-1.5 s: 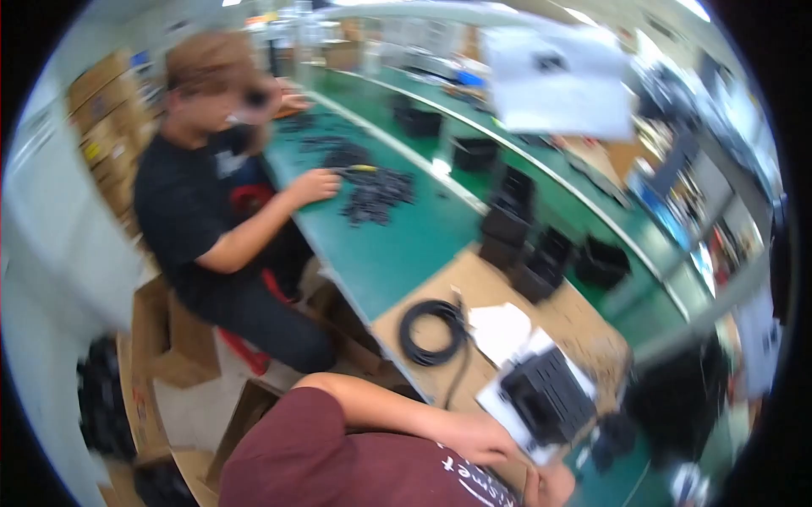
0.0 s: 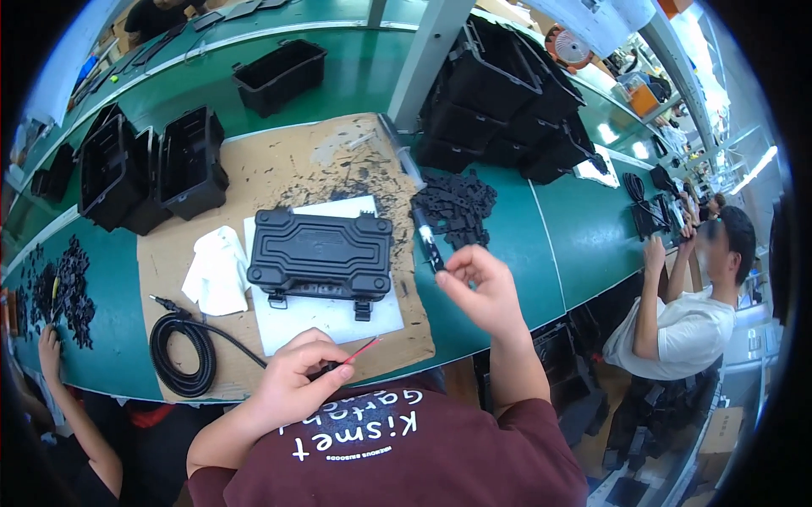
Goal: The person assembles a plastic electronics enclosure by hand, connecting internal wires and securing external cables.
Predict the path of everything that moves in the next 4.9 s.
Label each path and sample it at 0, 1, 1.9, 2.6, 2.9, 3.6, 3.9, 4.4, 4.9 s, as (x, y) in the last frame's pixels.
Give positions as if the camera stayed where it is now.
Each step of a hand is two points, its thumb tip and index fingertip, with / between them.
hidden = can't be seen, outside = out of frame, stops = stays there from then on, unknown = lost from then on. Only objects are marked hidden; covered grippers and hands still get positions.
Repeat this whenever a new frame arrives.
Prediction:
small black plastic cable bracket: hidden (368, 348) (342, 328) (329, 331) (334, 349) (339, 324) (345, 353) (322, 341) (329, 321)
left hand: (348, 371)/(349, 363) (347, 368)/(348, 362) (327, 367)/(328, 372) (301, 341)/(306, 332) (321, 353)/(324, 342) (320, 371)/(324, 378) (331, 362)/(333, 348) (317, 346)/(316, 343) (324, 363)/(340, 372)
right hand: (437, 278)/(448, 273) (360, 358)/(359, 336) (366, 329)/(331, 319) (353, 337)/(330, 326) (341, 352)/(335, 348) (355, 321)/(339, 308) (344, 363)/(324, 338) (336, 349)/(334, 322) (353, 331)/(339, 316)

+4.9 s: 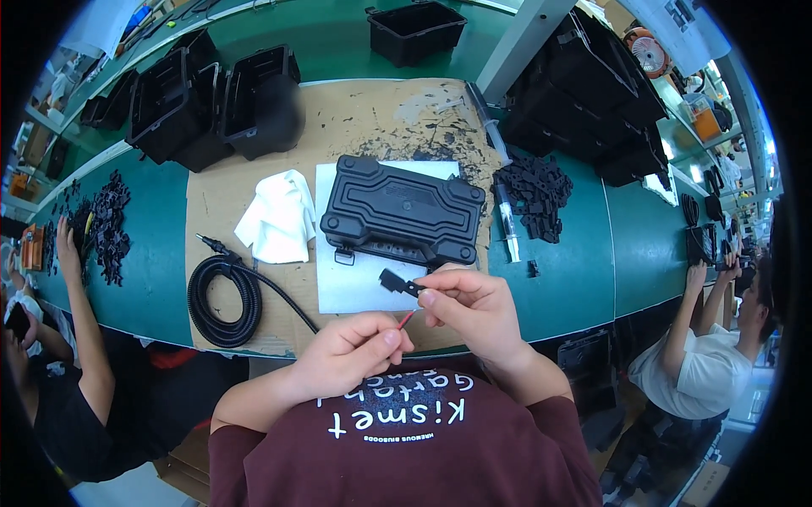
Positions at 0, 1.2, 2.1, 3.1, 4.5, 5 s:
small black plastic cable bracket: (401, 284) (378, 326) (370, 324) (390, 316) (379, 314) (369, 334)
glue syringe: (507, 223) (507, 223) (507, 223) (507, 223) (541, 314) (447, 386)
left hand: (390, 328)/(404, 341) (388, 344)/(383, 310) (379, 341)/(371, 297) (392, 338)/(390, 332) (383, 327)/(384, 310) (386, 346)/(384, 316)
right hand: (426, 298)/(413, 281) (415, 322)/(415, 313) (407, 338)/(403, 328) (423, 344)/(419, 326) (553, 407)/(550, 344) (507, 463)/(465, 429)

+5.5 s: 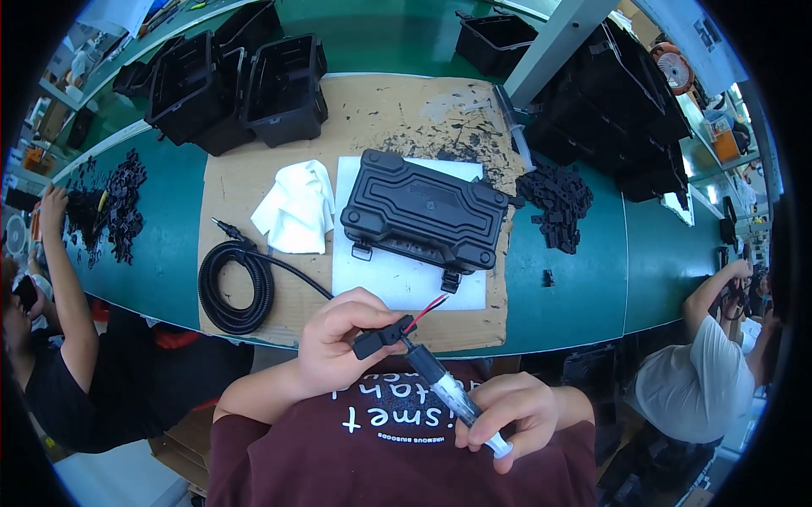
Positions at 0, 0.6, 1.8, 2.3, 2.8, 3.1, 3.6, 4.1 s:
coiled black corrugated cable with red wire: (236, 286) (238, 286) (246, 291) (250, 291) (250, 291) (247, 290) (237, 295) (233, 310)
small black plastic cable bracket: (382, 337) (380, 319) (369, 328) (373, 319) (367, 312) (394, 287) (431, 298) hidden
glue syringe: (453, 394) (461, 394) (529, 224) (531, 166) (538, 156) (524, 210) (518, 224) (518, 224)
left hand: (400, 347)/(400, 317) (385, 345)/(378, 327) (361, 353)/(358, 338) (371, 347)/(361, 330) (368, 340)/(358, 325) (380, 320)/(386, 295) (392, 341)/(378, 297) (379, 348)/(370, 331)
right hand: (500, 472)/(465, 438) (513, 464)/(475, 431) (525, 271)/(526, 232) (510, 209)/(514, 177) (531, 212)/(524, 188) (518, 255)/(518, 225) (413, 367)/(406, 339) (431, 285)/(430, 271)

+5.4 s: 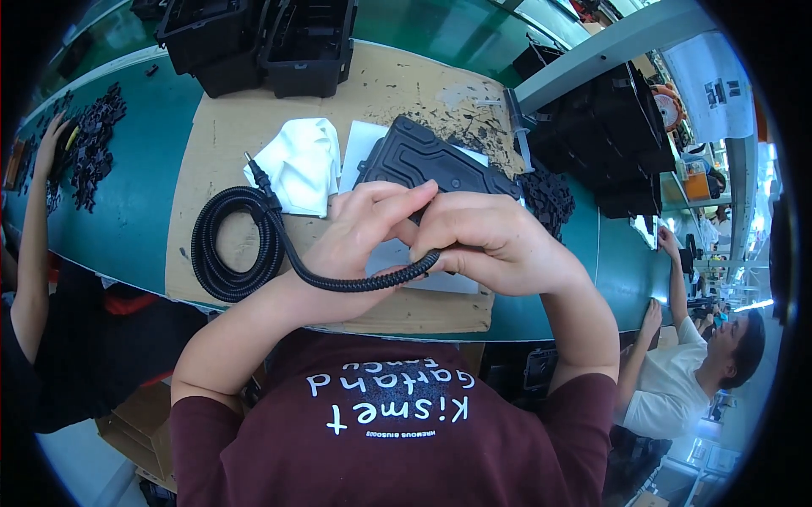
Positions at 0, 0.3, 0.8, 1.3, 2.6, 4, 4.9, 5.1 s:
black ribbed plastic enclosure: (438, 171) (438, 171) (438, 171) (439, 185) hidden (445, 173) (455, 174) (459, 173)
coiled black corrugated cable with red wire: (237, 243) (239, 249) (337, 296) (334, 309) stops
small black plastic cable bracket: hidden (435, 237) (471, 232) (462, 234) (464, 236) (478, 221) hidden hidden
left hand: (413, 278)/(431, 189) (412, 289)/(425, 201) (347, 424)/(377, 356) (391, 215)/(403, 108) unknown
right hand: (434, 269)/(426, 255) (438, 288)/(428, 268) (507, 274)/(516, 255) (503, 288)/(503, 265) (508, 292)/(506, 266) (500, 225)/(488, 216) (474, 252)/(461, 234) (474, 243)/(475, 232)

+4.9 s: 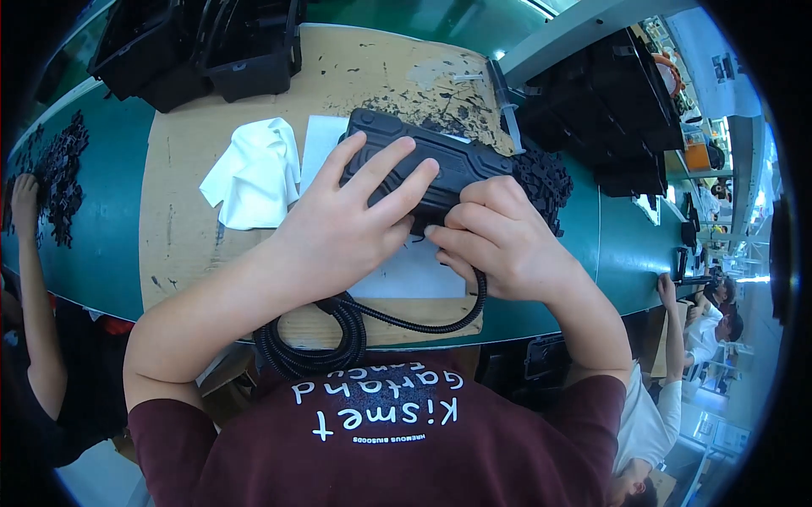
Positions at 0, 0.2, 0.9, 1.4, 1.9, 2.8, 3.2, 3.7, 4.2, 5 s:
black ribbed plastic enclosure: (425, 171) (429, 170) (424, 171) (422, 180) (528, 231) (628, 253) (629, 250) (658, 251) stops
coiled black corrugated cable with red wire: (311, 332) (313, 330) (317, 338) (319, 336) (342, 346) (590, 269) stops
black ribbed plastic enclosure: hidden hidden hidden outside outside outside outside outside outside (402, 154)
left hand: (390, 232)/(398, 220) (394, 231)/(399, 218) (378, 237)/(392, 225) (278, 357)/(303, 331) (263, 358)/(299, 357) (498, 286)/(526, 276) (330, 177)/(340, 162) (313, 169)/(317, 157) (315, 191)/(316, 177) (333, 228)/(329, 128)
right hand: (458, 254)/(441, 237) (457, 245)/(457, 235) (445, 234)/(444, 222) (425, 225)/(424, 218) (482, 261)/(477, 251) (630, 254)/(629, 251) (618, 265)/(627, 239) (563, 251)/(563, 216) (373, 6)/outside (422, 286)/(420, 269)

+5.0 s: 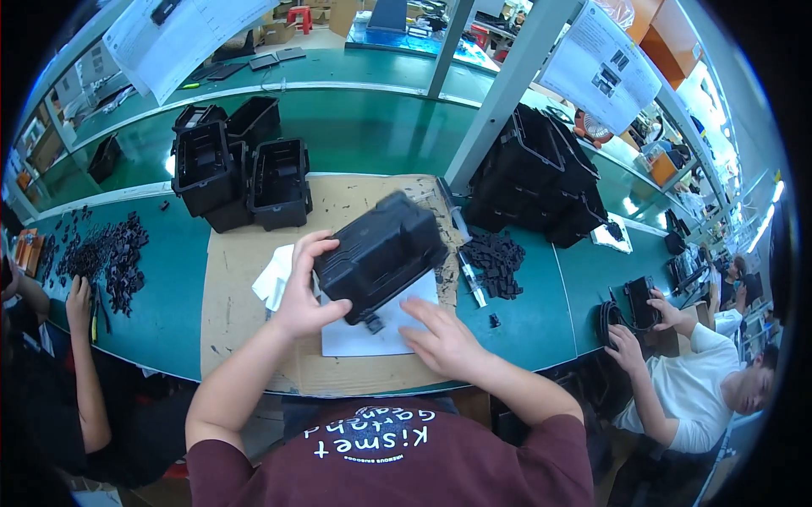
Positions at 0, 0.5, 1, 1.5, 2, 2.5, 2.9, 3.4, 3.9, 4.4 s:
black ribbed plastic enclosure: (379, 256) (353, 271) (353, 271) (353, 271) (353, 271) (353, 271) hidden hidden hidden hidden
left hand: (344, 305)/(335, 246) (289, 342)/(276, 302) (283, 370)/(260, 365) (316, 448)/(294, 454) (313, 455)/(313, 451) (315, 453)/(315, 448) (312, 451)/(313, 446) (313, 446)/(313, 441) (317, 448)/(316, 443) (323, 479)/(325, 475)
right hand: (412, 345)/(407, 331) (423, 387)/(406, 382) (353, 377)/(345, 375) (292, 416)/(284, 409) (304, 446)/(297, 440) stops

